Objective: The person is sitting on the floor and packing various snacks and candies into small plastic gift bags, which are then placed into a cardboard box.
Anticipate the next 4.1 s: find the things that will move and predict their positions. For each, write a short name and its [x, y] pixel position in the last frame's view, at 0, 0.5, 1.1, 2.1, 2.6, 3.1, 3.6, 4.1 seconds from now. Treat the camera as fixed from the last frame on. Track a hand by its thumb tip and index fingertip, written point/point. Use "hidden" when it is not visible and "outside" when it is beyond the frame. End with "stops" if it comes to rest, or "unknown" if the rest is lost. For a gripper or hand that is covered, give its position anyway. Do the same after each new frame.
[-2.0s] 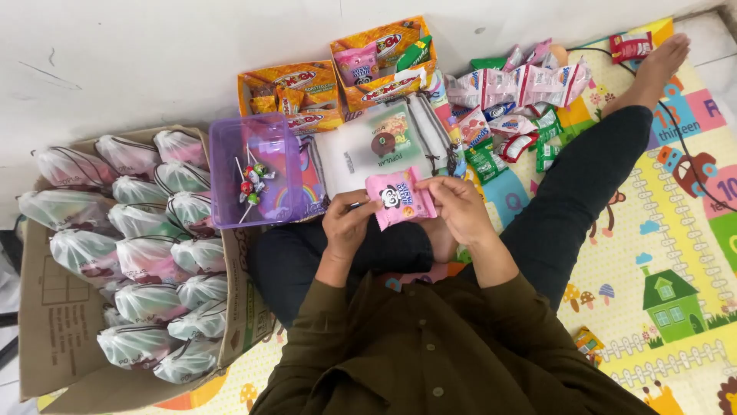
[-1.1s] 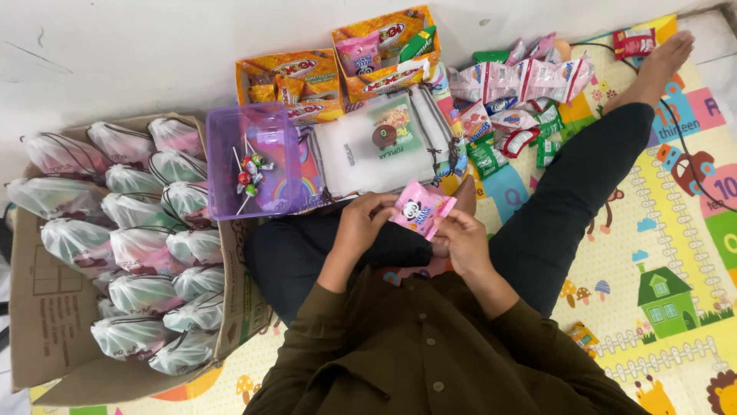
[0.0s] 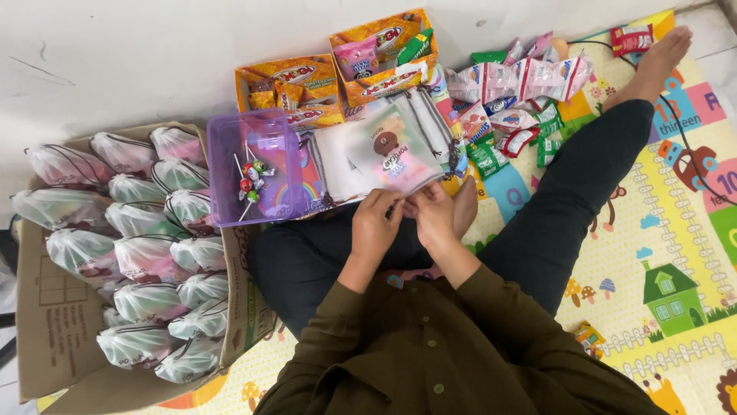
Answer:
pink Hello Panda packet: [403, 172] [374, 158] [365, 158] [342, 148] [372, 158] hidden hidden hidden
translucent drawstring bag with bear print: [394, 148] [386, 156] [386, 163] [371, 159] [380, 183] [377, 160] [381, 161] [381, 155]
left hand: [402, 200]/[404, 196] [374, 196]/[350, 174] [376, 162]/[356, 150] [335, 157]/[351, 153] [336, 175]/[356, 155] [396, 182]/[387, 155] [386, 167]/[368, 138] [388, 164]/[372, 136]
right hand: [407, 185]/[412, 179] [399, 169]/[402, 163] [399, 190]/[402, 180] [443, 201]/[438, 194] [382, 199]/[388, 156] [411, 155]/[392, 148] [417, 164]/[419, 140] [425, 169]/[439, 136]

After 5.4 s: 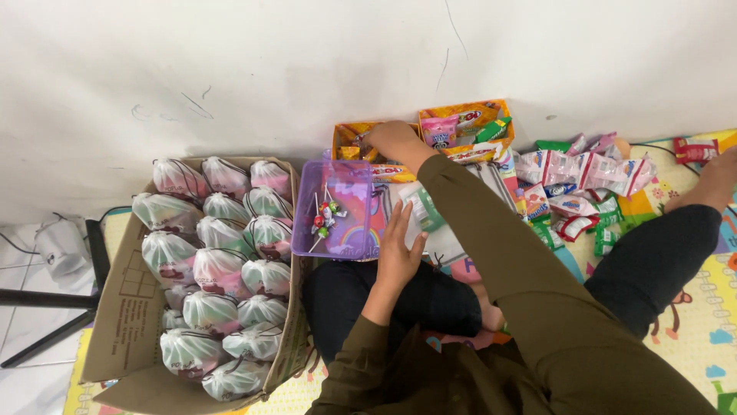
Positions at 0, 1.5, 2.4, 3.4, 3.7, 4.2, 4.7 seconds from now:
small orange snack packet: hidden [467, 253] [488, 269] [486, 259] [483, 252] [465, 222] [458, 210]
left hand: [425, 233]/[411, 202] [451, 244]/[460, 246] [469, 261]/[462, 235] [468, 269]/[473, 228] [466, 268]/[473, 228] [461, 259]/[480, 237] [465, 261]/[482, 242]
right hand: [377, 141]/[372, 148] [506, 258]/[484, 263] [499, 287]/[506, 283] [484, 269]/[488, 271] [480, 258]/[486, 262] [471, 246]/[473, 250] [469, 236]/[465, 235]

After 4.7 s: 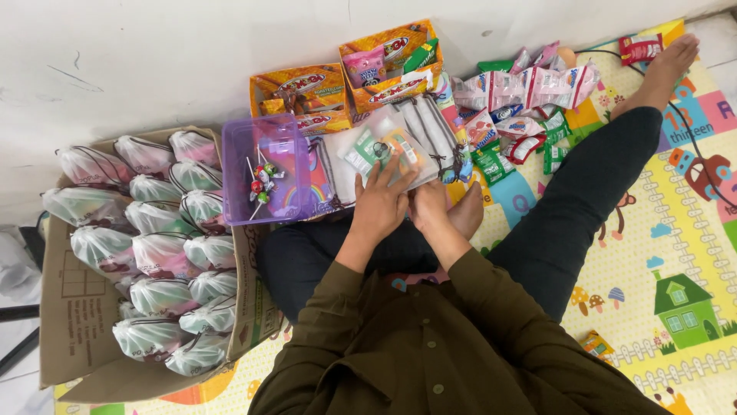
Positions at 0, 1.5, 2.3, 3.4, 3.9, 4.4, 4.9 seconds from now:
small orange snack packet: [400, 146] [389, 128] stops
green lollipop: hidden hidden hidden [388, 206] [402, 215] [441, 205] [401, 166]
left hand: [402, 197]/[418, 175] [408, 164]/[392, 142] [263, 160]/[270, 168] [388, 213]/[402, 189] [395, 219]/[394, 191] [401, 208]/[390, 162] [403, 191]/[405, 158]
right hand: [413, 172]/[409, 171] [410, 184]/[407, 170] [441, 186]/[435, 179] [414, 204]/[407, 199] [423, 224]/[420, 218] [459, 218]/[457, 213] [418, 188]/[413, 185]

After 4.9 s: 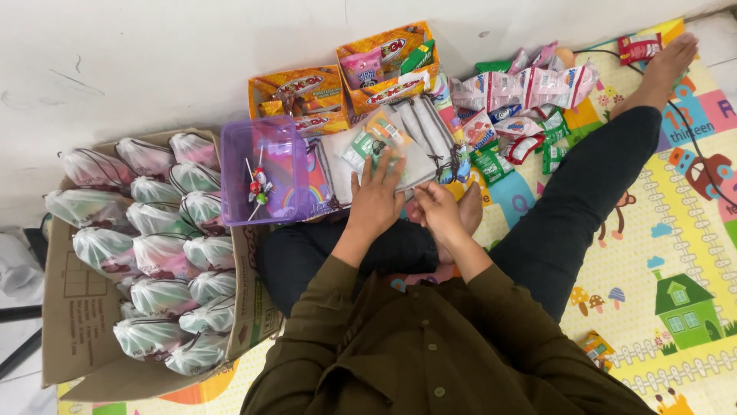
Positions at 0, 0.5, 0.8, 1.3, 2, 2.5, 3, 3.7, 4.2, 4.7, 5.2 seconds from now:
translucent drawstring bag with bear print: [386, 150] [390, 153] [391, 152] [392, 153] [394, 155] [398, 161] [383, 151] [408, 181] [404, 190] [387, 162] [373, 154]
left hand: [401, 193]/[403, 160] [401, 196]/[413, 165] [400, 197]/[412, 165] [403, 198]/[416, 167] [409, 205]/[421, 169] [367, 189]/[380, 146] [370, 173]/[364, 129] [385, 200]/[381, 181] [383, 193]/[376, 194] [344, 149]/[348, 156] [329, 139]/[296, 109]
right hand: [416, 190]/[412, 187] [408, 176]/[402, 177] [409, 179]/[402, 174] [402, 170]/[397, 162] [394, 171]/[395, 157] [403, 173]/[411, 154] [426, 173]/[428, 149] [413, 211]/[419, 179] [415, 192]/[425, 187] [415, 147]/[416, 146] [411, 140]/[409, 127]

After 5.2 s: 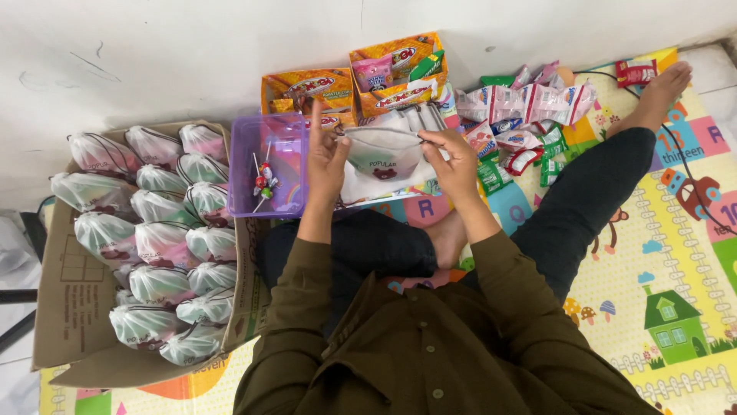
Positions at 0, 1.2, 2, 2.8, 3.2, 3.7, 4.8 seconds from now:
translucent drawstring bag with bear print: [383, 156] [381, 158] [395, 157] [323, 160] [105, 203] [74, 265] [104, 269]
left hand: [343, 139]/[313, 107] [312, 124]/[325, 118] [388, 127]/[386, 121] [327, 186]/[293, 126] [129, 232]/[91, 190] [92, 281]/[53, 266] [136, 172]/[100, 141]
right hand: [423, 143]/[422, 131] [484, 120]/[475, 122] [396, 185]/[407, 138] [362, 187]/[371, 130] [403, 163]/[408, 125] [433, 169]/[438, 139] [442, 175]/[446, 149]

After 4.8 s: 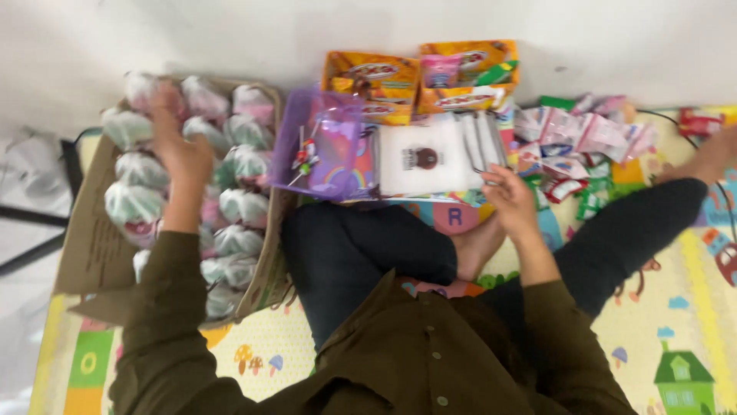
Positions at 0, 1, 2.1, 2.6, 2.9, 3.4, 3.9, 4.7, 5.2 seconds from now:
translucent drawstring bag with bear print: [423, 158] [427, 162] [434, 159] [440, 160] [440, 157] [435, 150] [453, 151] [434, 153] [434, 153]
green Garuda Rosta packet: hidden hidden hidden hidden hidden hidden [602, 175] [559, 154] [462, 200]
left hand: [192, 126]/[167, 89] [380, 174]/[387, 176] [450, 184]/[461, 171] [467, 201]/[483, 193] [470, 211]/[471, 183] [447, 189]/[438, 160] [459, 177]/[454, 138] [467, 183]/[466, 158] [433, 181]/[434, 178]
right hand: [485, 189]/[494, 164] [441, 188]/[436, 169] [447, 211]/[441, 203] [434, 208]/[436, 200] [434, 198]/[438, 193] [491, 206]/[490, 193] [585, 190]/[611, 177] [568, 165]/[600, 144] [485, 201]/[491, 199]

